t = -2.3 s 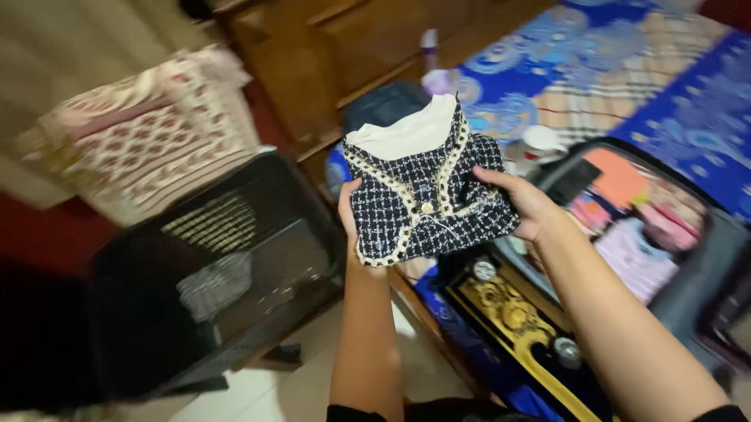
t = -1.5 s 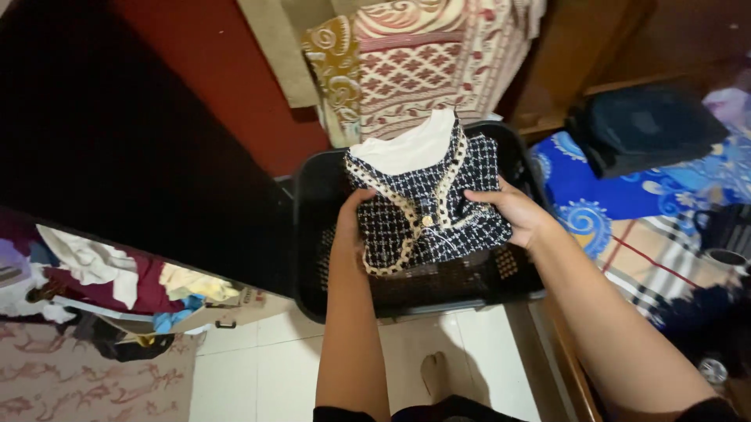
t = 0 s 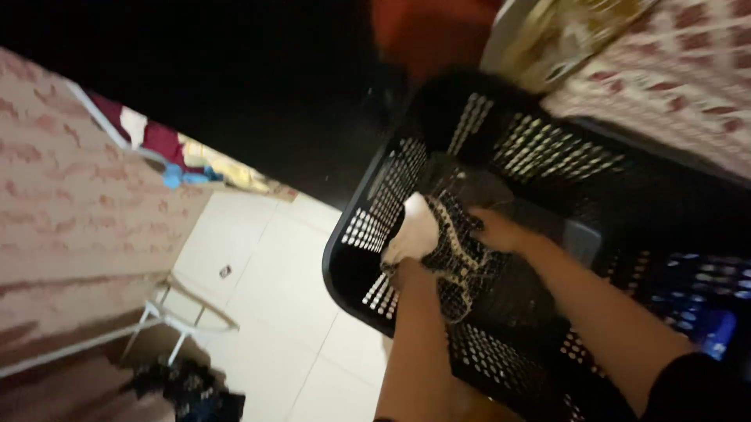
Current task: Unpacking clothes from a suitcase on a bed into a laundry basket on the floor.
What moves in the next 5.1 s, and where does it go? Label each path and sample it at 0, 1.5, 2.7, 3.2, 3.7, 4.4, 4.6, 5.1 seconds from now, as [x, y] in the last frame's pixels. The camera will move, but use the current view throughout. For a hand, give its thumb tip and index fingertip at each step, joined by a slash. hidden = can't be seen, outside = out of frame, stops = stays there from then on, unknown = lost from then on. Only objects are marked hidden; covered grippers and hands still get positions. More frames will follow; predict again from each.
black and white tweed top: [441, 252] [413, 247] [418, 320] [418, 320] hidden hidden hidden hidden
left hand: [420, 220]/[386, 212] [430, 210]/[409, 210] [630, 331]/[661, 330] outside outside outside outside outside
right hand: [469, 237]/[467, 211] [425, 253]/[424, 214] [576, 284]/[569, 289] outside outside outside outside unknown

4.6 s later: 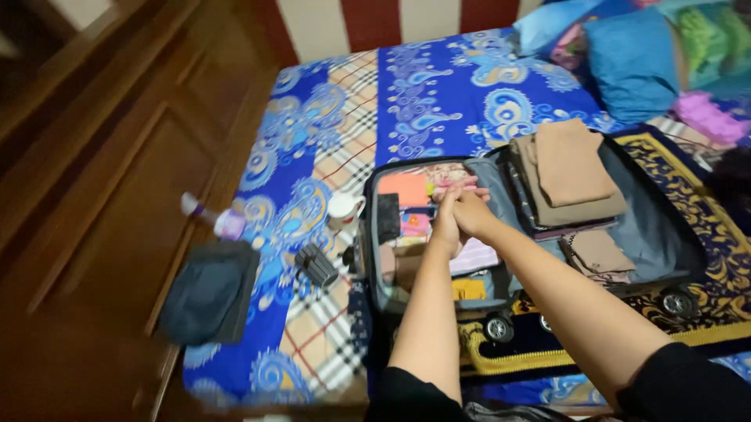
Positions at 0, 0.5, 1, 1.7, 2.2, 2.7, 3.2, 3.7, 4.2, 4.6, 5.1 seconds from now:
peach ribbed folded top: [571, 162] [571, 162] [571, 162] [572, 172] [576, 173] [542, 188] [448, 200] [419, 216] [431, 211] stops
khaki folded cloth: [573, 210] [573, 210] [573, 210] [573, 210] [573, 210] [573, 210] [573, 210] [573, 210] [573, 210] [573, 210] [600, 145]
left hand: [455, 186]/[475, 178] [508, 183]/[494, 162] [547, 204]/[545, 206] [549, 227]/[548, 232] [548, 187]/[546, 183] [518, 203]/[521, 198] [432, 215]/[426, 204] [410, 226]/[408, 226] [446, 214]/[445, 220] [496, 213]/[496, 218] [566, 242]/[560, 254]
right hand: [438, 199]/[436, 200] [491, 171]/[489, 167] [568, 212]/[566, 209] [575, 217]/[567, 222] [576, 218]/[568, 217] [604, 185]/[560, 184] [461, 203]/[462, 193] [433, 222]/[448, 215] [460, 217]/[470, 210] [519, 236]/[524, 209] [572, 243]/[562, 215]

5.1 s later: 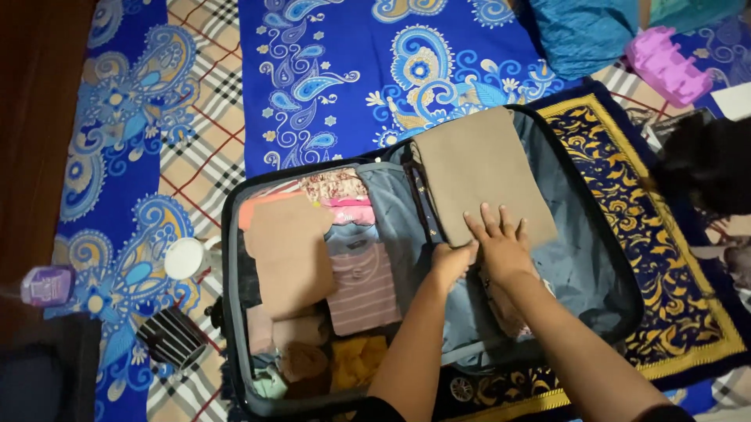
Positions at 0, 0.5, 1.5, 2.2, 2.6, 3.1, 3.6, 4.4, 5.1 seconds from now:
khaki folded cloth: [483, 178] [491, 180] [378, 201] [194, 304] outside outside outside outside outside
left hand: [476, 241]/[471, 253] [433, 224]/[469, 221] [341, 204]/[374, 173] outside/[15, 335] outside outside outside outside outside
right hand: [479, 254]/[466, 214] [498, 228]/[475, 194] [354, 274]/[338, 211] [101, 319]/[162, 294] outside outside outside outside outside

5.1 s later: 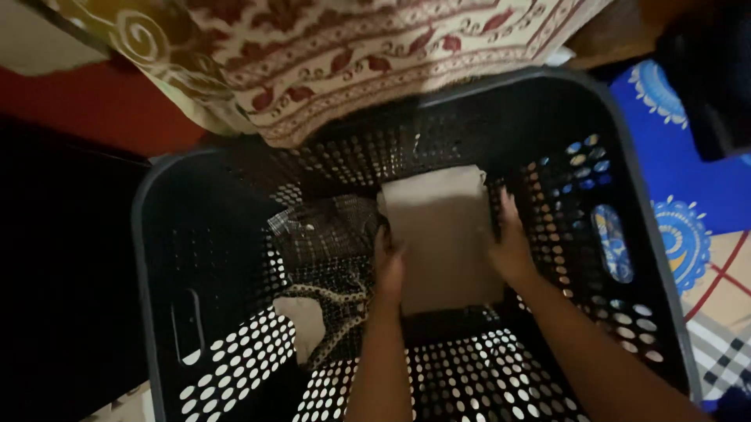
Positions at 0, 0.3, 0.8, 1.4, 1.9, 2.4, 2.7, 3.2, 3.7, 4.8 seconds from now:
khaki folded cloth: [440, 240] [446, 256] stops
left hand: [403, 239]/[383, 224] [447, 253]/[413, 225] [444, 238]/[415, 223] [569, 275]/[565, 242] outside outside outside unknown
right hand: [481, 227]/[501, 192] [449, 267]/[441, 228] [445, 263]/[449, 219] [505, 261]/[487, 244] [602, 272]/[583, 290] outside outside outside unknown

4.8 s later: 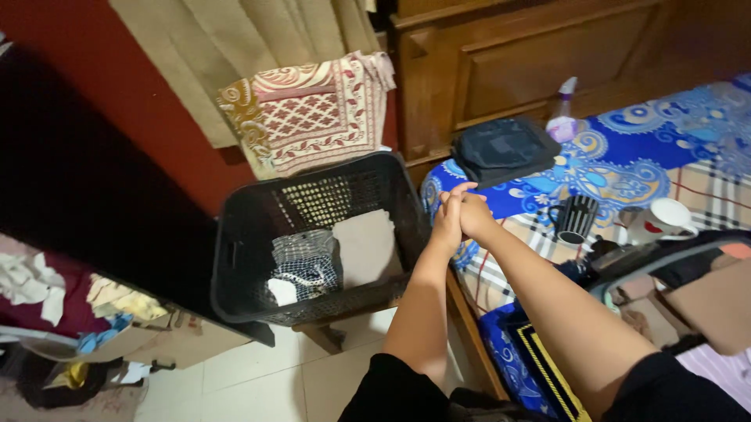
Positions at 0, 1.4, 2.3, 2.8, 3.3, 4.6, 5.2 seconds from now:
left hand: [455, 190]/[477, 185] [370, 203]/[390, 196] [391, 204]/[410, 197] [452, 207]/[474, 208] [576, 240]/[600, 231] outside outside
right hand: [442, 194]/[447, 209] [367, 209]/[371, 219] [384, 209]/[388, 224] [445, 209]/[445, 225] [547, 231]/[546, 249] outside outside

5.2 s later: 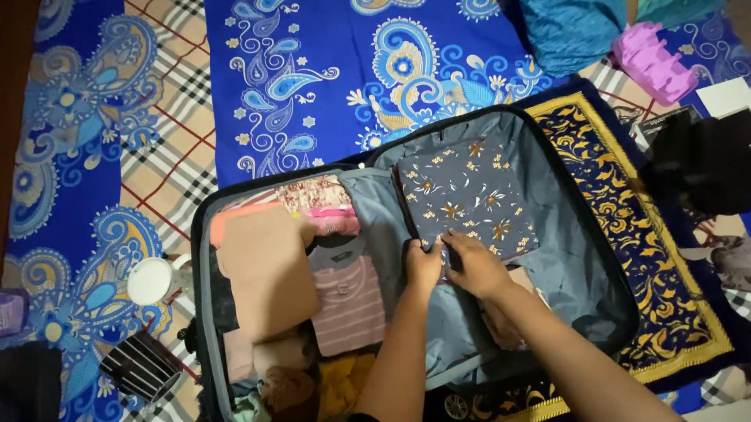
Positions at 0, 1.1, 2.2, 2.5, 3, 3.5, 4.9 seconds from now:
gray floral folded garment: [467, 199] [460, 208] [446, 293] [428, 311] [367, 390] outside hidden
left hand: [439, 241]/[430, 242] [436, 245]/[442, 243] [385, 234]/[398, 200] [315, 244]/[337, 207] [174, 345]/[227, 299] outside unknown
right hand: [447, 270]/[445, 234] [450, 281]/[445, 227] [406, 318]/[390, 266] [464, 200]/[481, 139] [458, 209]/[408, 231] [368, 308]/[253, 355] outside

